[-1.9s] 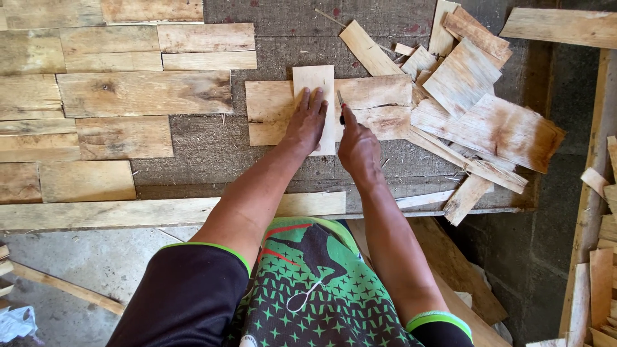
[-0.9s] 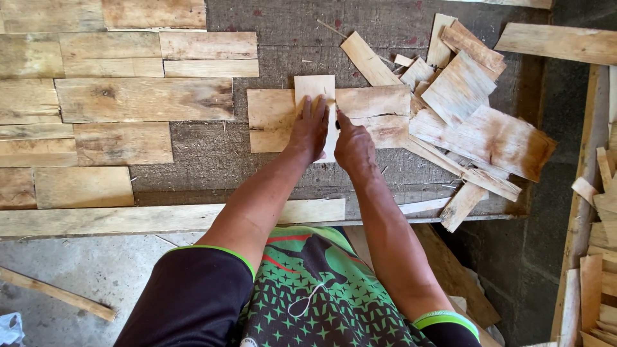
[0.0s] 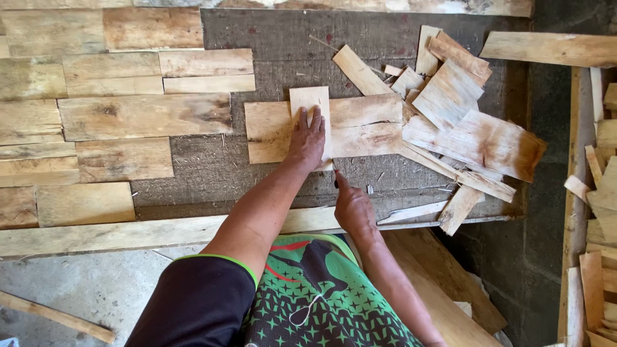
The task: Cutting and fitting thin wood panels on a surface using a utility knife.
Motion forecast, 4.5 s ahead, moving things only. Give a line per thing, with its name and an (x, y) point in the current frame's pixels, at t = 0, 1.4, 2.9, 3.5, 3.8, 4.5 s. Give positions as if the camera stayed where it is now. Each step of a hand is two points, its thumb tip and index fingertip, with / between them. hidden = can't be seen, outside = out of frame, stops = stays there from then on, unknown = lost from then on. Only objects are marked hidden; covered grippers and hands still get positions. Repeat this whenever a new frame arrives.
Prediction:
red utility knife: (335, 176) (336, 162) (334, 150) (340, 175) (345, 130) (334, 117)
left hand: (316, 163)/(321, 114) (315, 162)/(323, 113) (311, 152)/(322, 116) (309, 157)/(321, 115) (314, 164)/(321, 114) (317, 165)/(321, 116)
right hand: (348, 191)/(341, 171) (348, 174)/(341, 157) (347, 165)/(337, 148) (351, 178)/(342, 167) (356, 146)/(351, 130) (343, 139)/(342, 112)

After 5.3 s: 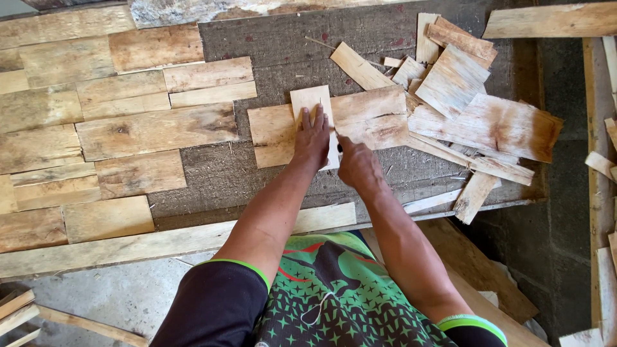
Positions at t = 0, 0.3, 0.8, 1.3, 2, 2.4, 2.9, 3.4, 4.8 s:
red utility knife: (338, 144) (343, 173) (343, 123) (336, 117) (340, 141) (342, 174) (349, 150) (335, 122) (340, 124)
left hand: (316, 155)/(324, 113) (326, 160)/(325, 109) (322, 163)/(324, 114) (321, 164)/(323, 114) (320, 162)/(326, 117) (324, 160)/(325, 114) (320, 165)/(324, 118) stops
right hand: (349, 159)/(342, 141) (355, 185)/(346, 166) (352, 140)/(348, 123) (347, 136)/(344, 111) (349, 152)/(340, 131) (355, 188)/(346, 170) (358, 168)/(352, 150) (348, 139)/(344, 116) (347, 142)/(346, 123)

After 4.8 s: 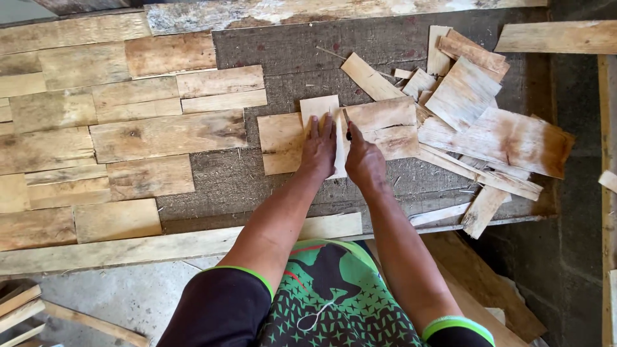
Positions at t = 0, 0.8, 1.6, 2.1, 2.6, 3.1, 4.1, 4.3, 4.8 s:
red utility knife: (348, 128) (343, 141) (352, 135) (341, 126) (348, 156) (396, 196) (413, 187) stops
left hand: (329, 172)/(331, 120) (325, 166)/(332, 121) (327, 170)/(332, 120) (326, 168)/(331, 119) (327, 159)/(333, 120) (334, 173)/(335, 116) stops
right hand: (355, 146)/(354, 127) (356, 156)/(347, 138) (362, 152)/(357, 133) (349, 143)/(347, 118) (354, 173)/(351, 147) (407, 207)/(406, 206) (416, 109)/(425, 115) (420, 108)/(422, 113) (424, 107)/(422, 116)

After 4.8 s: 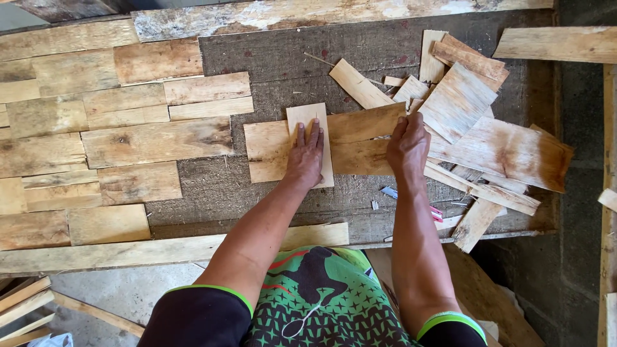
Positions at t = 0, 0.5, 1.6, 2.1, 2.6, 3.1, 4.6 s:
red utility knife: (397, 196) (397, 196) (404, 198) (400, 196) (335, 132) (330, 136) (330, 128)
pale thin wood strip: (364, 157) (368, 158) (383, 160) stops
right hand: (406, 117)/(404, 126) (405, 119)/(409, 125) (407, 209)/(417, 198) (402, 206)/(407, 197) (342, 151)/(345, 126) (340, 155)/(337, 134) (337, 147)/(337, 127)

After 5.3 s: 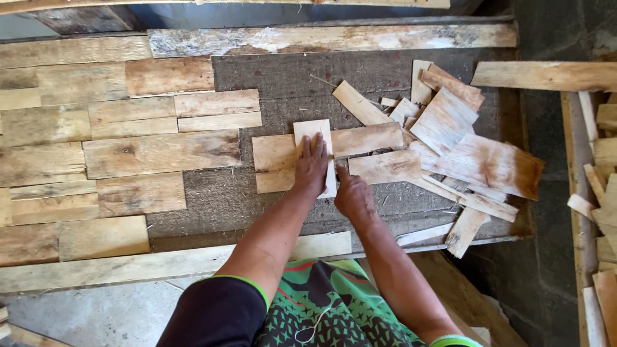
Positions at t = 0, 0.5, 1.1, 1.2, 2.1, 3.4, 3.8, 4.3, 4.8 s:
red utility knife: (337, 172) (391, 148) (414, 114) (413, 116) (376, 142) (342, 171) (339, 147) (338, 151) (341, 157)
left hand: (315, 185)/(323, 141) (321, 193)/(324, 140) (317, 180)/(325, 140) (317, 175)/(326, 141) (326, 193)/(326, 140) (317, 172)/(322, 140) (320, 181)/(323, 137) (318, 166)/(323, 136) (318, 163)/(323, 135)
right hand: (346, 189)/(341, 170) (390, 159)/(392, 161) (405, 126)/(408, 131) (405, 129)/(408, 132) (379, 146)/(380, 127) (352, 183)/(347, 159) (345, 162)/(346, 140) (345, 163)/(342, 142) (349, 169)/(342, 149)

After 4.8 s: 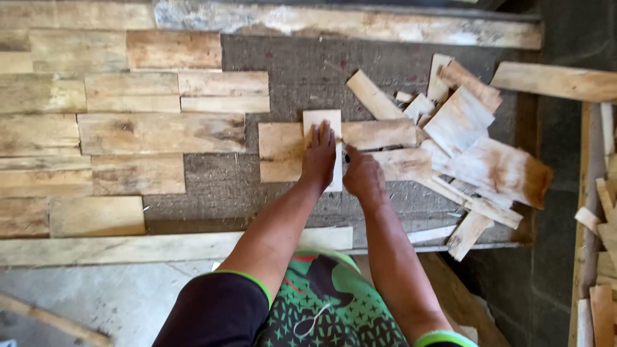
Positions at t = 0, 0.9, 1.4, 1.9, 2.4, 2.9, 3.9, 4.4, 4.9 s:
red utility knife: (346, 154) (344, 141) (343, 153) (389, 149) (428, 119) (366, 119) (345, 145) (345, 158) (378, 200)
tan thin wood strip: (379, 134) (379, 134) (379, 134) (379, 134) (382, 137) (364, 144) (432, 145) stops
left hand: (321, 158)/(329, 129) (315, 159)/(328, 130) (319, 164)/(328, 133) (324, 188)/(329, 130) (321, 176)/(335, 132) (327, 182)/(337, 136) (326, 186)/(334, 134) (325, 187)/(336, 134) (330, 191)/(337, 137)
right hand: (354, 167)/(348, 146) (350, 156)/(349, 135) (349, 170)/(347, 147) (389, 159)/(393, 161) (415, 130)/(422, 129) (372, 132)/(373, 131) (352, 161)/(352, 139) (350, 174)/(349, 151) (370, 207)/(374, 200)

